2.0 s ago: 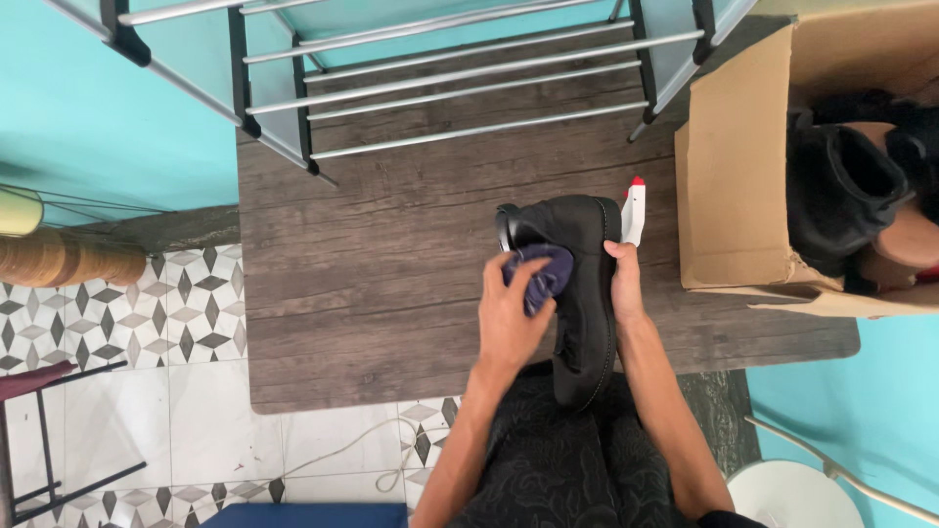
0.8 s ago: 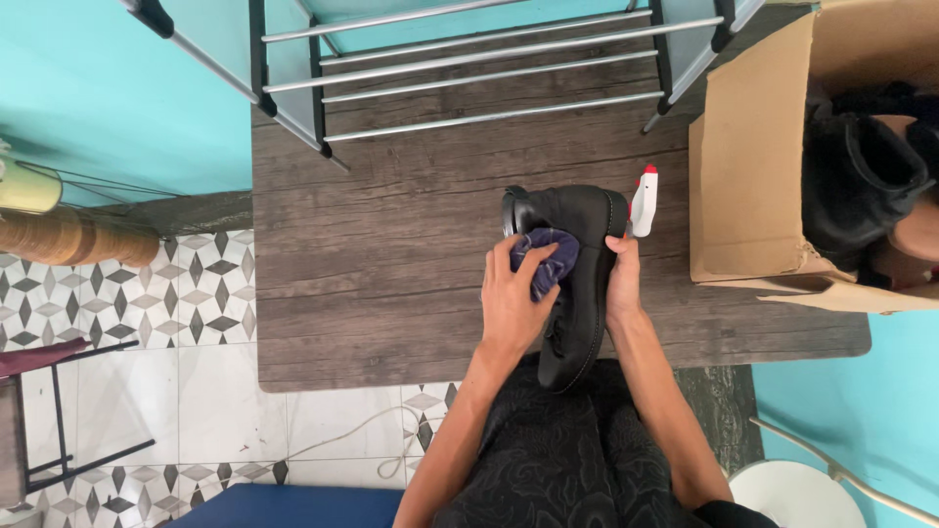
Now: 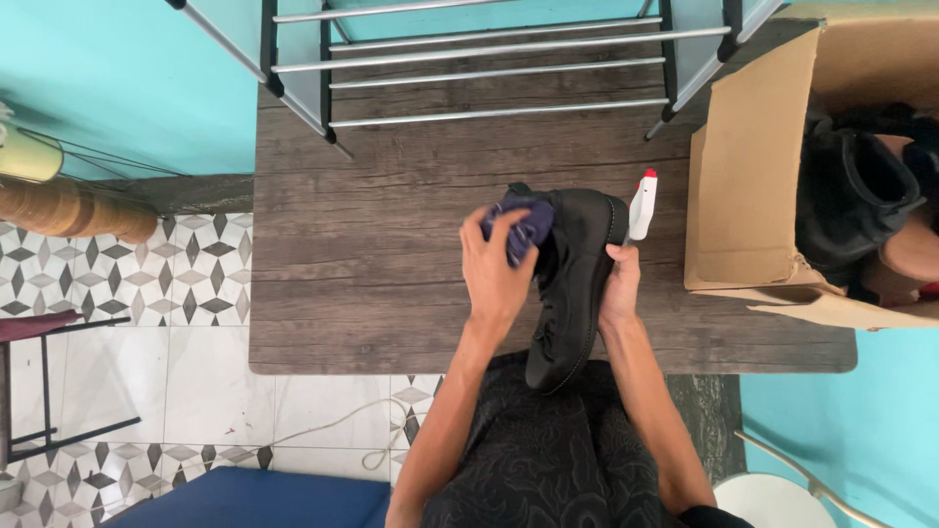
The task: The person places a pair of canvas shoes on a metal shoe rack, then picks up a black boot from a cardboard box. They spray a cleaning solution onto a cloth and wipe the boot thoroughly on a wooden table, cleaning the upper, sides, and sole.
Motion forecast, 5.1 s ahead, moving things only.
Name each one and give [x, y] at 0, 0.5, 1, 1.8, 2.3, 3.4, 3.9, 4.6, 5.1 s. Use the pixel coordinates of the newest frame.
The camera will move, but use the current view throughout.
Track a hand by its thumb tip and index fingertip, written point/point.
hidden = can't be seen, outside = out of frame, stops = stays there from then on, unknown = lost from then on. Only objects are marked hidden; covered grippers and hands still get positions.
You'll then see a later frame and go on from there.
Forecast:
black boot: [574, 276] [578, 278] [578, 278] [576, 288] [576, 292] [569, 298] [552, 287] [526, 300] [499, 291]
purple patterned cloth: [519, 229] [525, 243] [524, 261] [489, 237] [482, 254] [470, 272] [459, 279] [438, 246] [400, 244]
left hand: [532, 251]/[522, 214] [534, 264]/[523, 228] [531, 278]/[522, 246] [491, 246]/[479, 215] [482, 254]/[476, 233] [472, 283]/[464, 250] [461, 287]/[452, 256] [442, 262]/[434, 233] [406, 260]/[395, 229]
right hand: [613, 246]/[584, 220] [623, 246]/[594, 221] [622, 245]/[591, 217] [617, 257]/[582, 229] [621, 263]/[583, 233] [614, 273]/[579, 242] [597, 261]/[567, 236] [563, 266]/[532, 257] [497, 350]/[515, 287]

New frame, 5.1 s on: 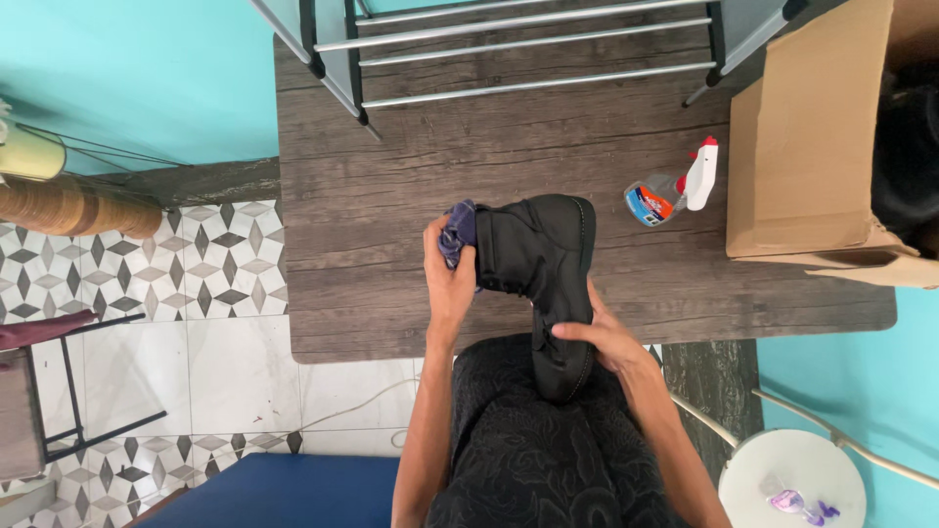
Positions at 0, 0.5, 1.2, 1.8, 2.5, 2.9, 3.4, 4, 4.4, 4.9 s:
black boot: [555, 276] [569, 242] [558, 261] [557, 265] [590, 272] [602, 277] [615, 250] [630, 250] [632, 246] [605, 254]
purple patterned cloth: [459, 232] [476, 231] [456, 197] [458, 194] [504, 208] [513, 206] [533, 224] [555, 232] [558, 233] [525, 214]
left hand: [465, 248]/[454, 217] [482, 243]/[470, 210] [469, 217]/[455, 187] [469, 211]/[458, 183] [511, 229]/[504, 196] [521, 226]/[514, 196] [541, 240]/[534, 209] [564, 249]/[556, 217] [569, 254]/[560, 221] [534, 232]/[524, 202]
right hand: [558, 336]/[568, 270] [563, 301]/[596, 236] [556, 314]/[584, 251] [561, 322]/[583, 254] [590, 325]/[614, 264] [603, 335]/[627, 267] [619, 305]/[640, 240] [628, 309]/[651, 243] [632, 302]/[650, 235] [610, 307]/[624, 240]

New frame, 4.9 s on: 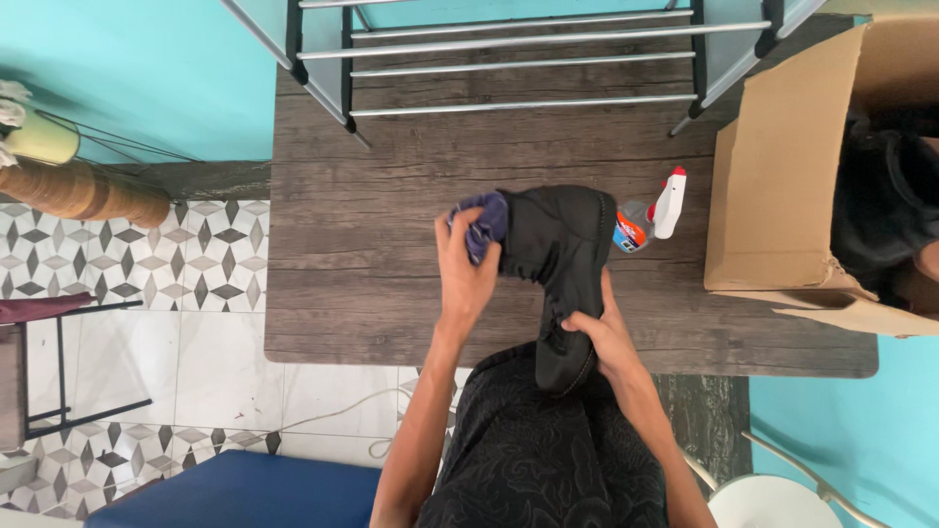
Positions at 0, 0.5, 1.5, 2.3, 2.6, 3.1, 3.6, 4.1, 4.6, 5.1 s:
black boot: [569, 270] [557, 267] [598, 264] [594, 261] [591, 266] [584, 278] [571, 277] [562, 266] [549, 271] [553, 270]
purple patterned cloth: [483, 224] [469, 205] [521, 216] [520, 224] [512, 219] [537, 257] [529, 257] [514, 246] [501, 252] [510, 244]
left hand: [492, 243]/[481, 213] [480, 223]/[467, 191] [525, 234]/[517, 200] [525, 247]/[520, 212] [519, 241]/[513, 208] [540, 280]/[541, 246] [533, 280]/[536, 247] [525, 269]/[524, 232] [513, 270]/[510, 237] [521, 266]/[521, 230]
right hand: [569, 323]/[591, 257] [558, 324]/[582, 255] [598, 317]/[623, 255] [594, 315]/[618, 248] [591, 321]/[617, 254] [575, 332]/[605, 263] [559, 328]/[592, 258] [544, 314]/[583, 247] [533, 320]/[568, 254] [534, 318]/[573, 250]

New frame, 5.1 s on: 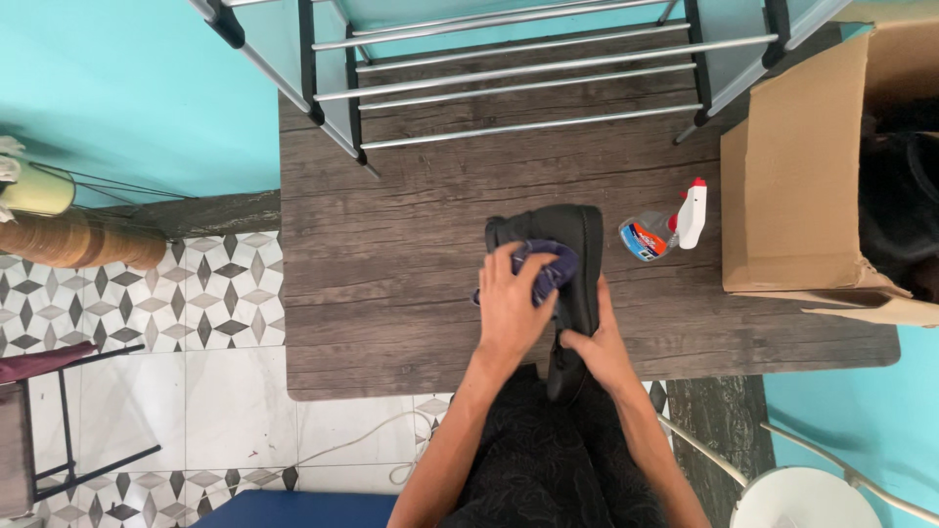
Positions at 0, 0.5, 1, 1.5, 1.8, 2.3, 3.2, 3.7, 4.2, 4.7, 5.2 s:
black boot: [577, 289] [562, 290] [552, 278] [553, 275] [559, 251] [557, 273] [538, 282] [540, 285] [545, 288] [545, 296] [530, 258]
purple patterned cloth: [540, 270] [508, 215] [498, 204] [506, 216] [537, 261] [526, 257] [494, 222] [508, 228] [523, 240] [530, 263] [535, 290]
left hand: [551, 290]/[551, 257] [523, 229]/[517, 196] [513, 223]/[507, 186] [517, 234]/[517, 200] [545, 280]/[555, 250] [532, 281]/[540, 246] [507, 241]/[510, 204] [518, 252]/[525, 214] [526, 268]/[545, 230] [536, 277]/[562, 258] [543, 306]/[569, 291]
right hand: [563, 338]/[594, 268] [563, 344]/[589, 275] [548, 333]/[579, 261] [548, 327]/[580, 257] [548, 318]/[584, 250] [539, 324]/[573, 256] [528, 335]/[562, 267] [530, 337]/[562, 264] [534, 340]/[566, 268] [527, 340]/[566, 277] [520, 339]/[560, 279]

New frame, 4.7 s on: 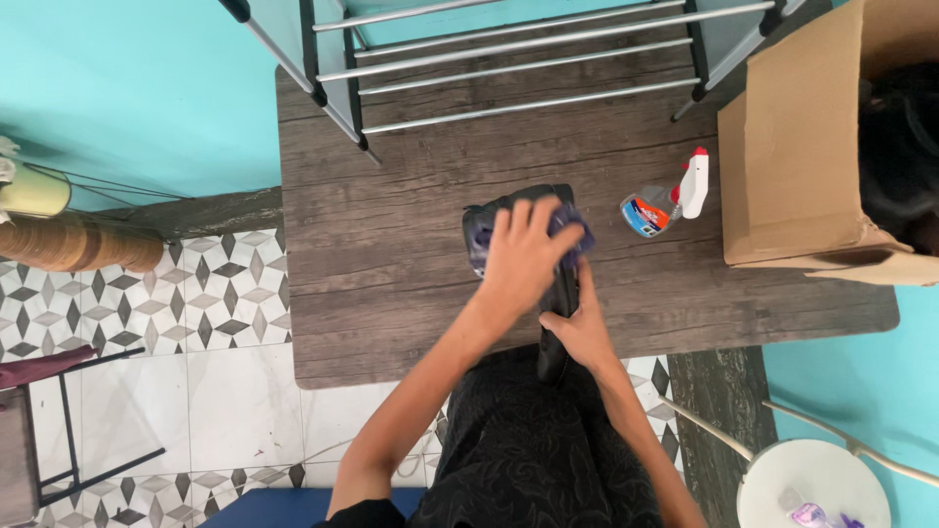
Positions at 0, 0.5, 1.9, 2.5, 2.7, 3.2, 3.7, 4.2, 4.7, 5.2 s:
black boot: [560, 274] [545, 236] [549, 266] [553, 268] [553, 268] [550, 276] [541, 215] [550, 215] [583, 209] [617, 191]
purple patterned cloth: [549, 236] [554, 262] [530, 208] [536, 225] [536, 224] [532, 235] [550, 242] [563, 257] [605, 249] [647, 230]
left hand: [554, 250]/[580, 229] [562, 278]/[588, 260] [535, 233]/[556, 195] [538, 254]/[561, 218] [538, 255]/[560, 218] [533, 258]/[557, 227] [548, 269]/[578, 237] [564, 283]/[590, 248] [601, 274]/[635, 241] [649, 277]/[681, 224]
right hand: [544, 317]/[580, 255] [537, 316]/[575, 256] [539, 316]/[568, 245] [542, 307]/[571, 235] [543, 309]/[572, 240] [538, 315]/[567, 245] [549, 303]/[573, 246] [561, 307]/[587, 242] [592, 305]/[615, 242] [621, 286]/[657, 219]

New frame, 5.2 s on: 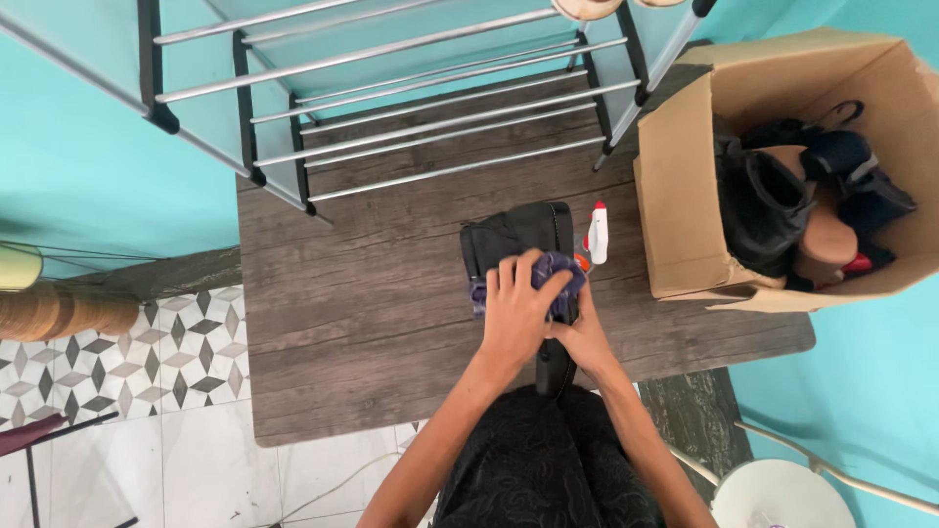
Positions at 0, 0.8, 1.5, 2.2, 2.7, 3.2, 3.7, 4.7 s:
black boot: [531, 242] [537, 231] [550, 256] [541, 270] [540, 279] [534, 282] [493, 270] [427, 254]
purple patterned cloth: [543, 282] [536, 253] [555, 293] [560, 326] [561, 333] [552, 342] [497, 323] [422, 294]
left hand: [551, 324]/[568, 276] [537, 282]/[558, 242] [558, 319]/[582, 287] [560, 352]/[588, 320] [561, 353]/[587, 326] [553, 363]/[578, 333] [499, 349]/[519, 316] [426, 318]/[443, 287]
right hand: [543, 329]/[570, 265] [541, 328]/[571, 260] [554, 353]/[586, 281] [549, 356]/[584, 290] [547, 366]/[580, 297] [542, 367]/[574, 297] [503, 360]/[538, 288] [431, 338]/[465, 272]

